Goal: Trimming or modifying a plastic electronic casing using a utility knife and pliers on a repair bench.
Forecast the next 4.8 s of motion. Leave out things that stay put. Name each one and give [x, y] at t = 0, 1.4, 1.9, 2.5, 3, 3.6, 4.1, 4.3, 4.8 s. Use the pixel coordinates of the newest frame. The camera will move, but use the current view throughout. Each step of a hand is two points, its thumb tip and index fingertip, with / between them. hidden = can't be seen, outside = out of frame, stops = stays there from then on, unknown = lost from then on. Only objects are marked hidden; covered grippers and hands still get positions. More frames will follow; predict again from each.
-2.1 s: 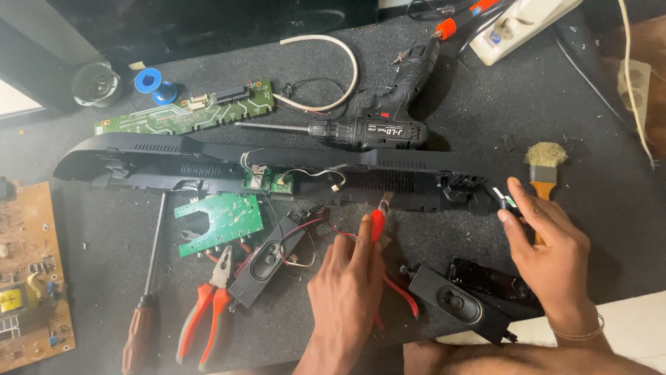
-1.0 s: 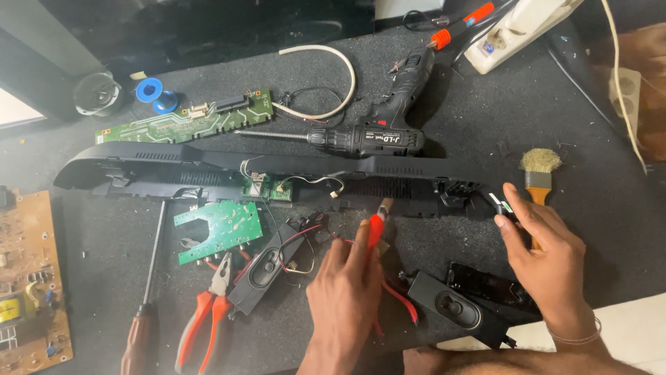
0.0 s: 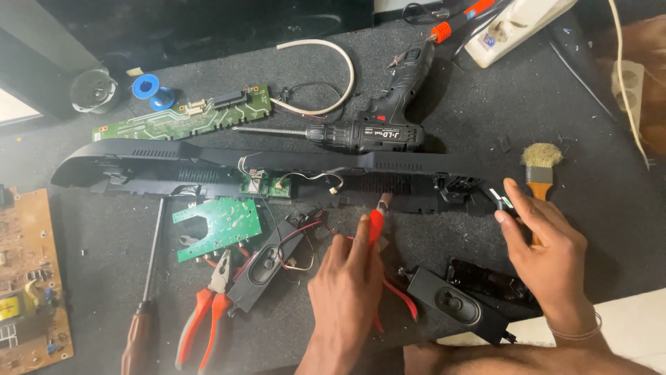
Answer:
red utility knife: [376, 222] [378, 222] [379, 223] [379, 222] [381, 223] [388, 233] [380, 228] [384, 229] [370, 223]

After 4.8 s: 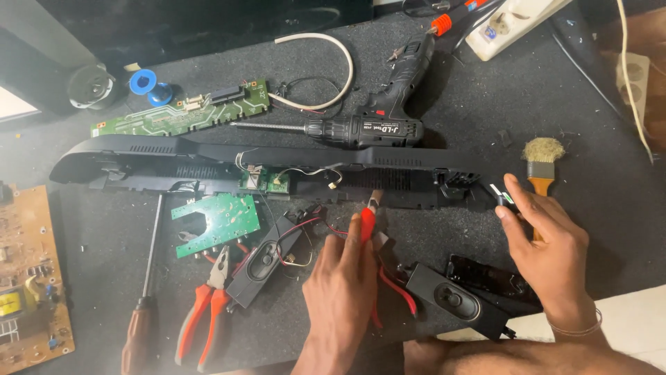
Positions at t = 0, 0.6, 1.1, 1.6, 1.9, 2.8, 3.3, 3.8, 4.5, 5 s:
red utility knife: [367, 219] [386, 228] [375, 221] [376, 220] [389, 225] [386, 225] [369, 223] [378, 228] [383, 227] [377, 224]

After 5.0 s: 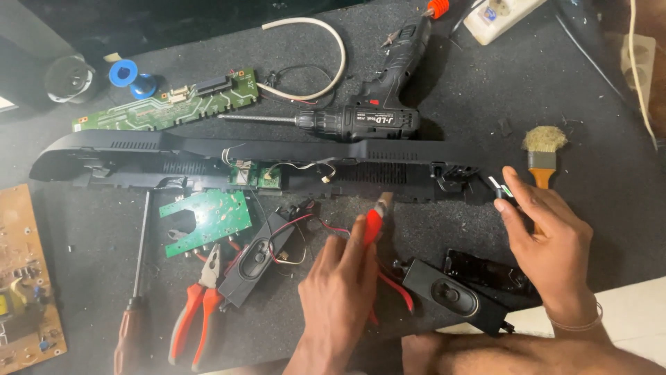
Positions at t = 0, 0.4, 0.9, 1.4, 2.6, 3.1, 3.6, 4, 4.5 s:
left hand: [366, 246]/[356, 218] [370, 249]/[360, 220] [375, 248]/[365, 219] [376, 249]/[366, 219] [365, 253]/[353, 223] [370, 253]/[361, 225] [373, 248]/[365, 218] [379, 252]/[370, 222] [365, 247]/[356, 217]
right hand: [500, 201]/[508, 174] [500, 202]/[508, 174] [501, 202]/[510, 175] [501, 202]/[508, 174] [501, 207]/[511, 189] [508, 199]/[513, 193] [489, 206]/[497, 187] stops

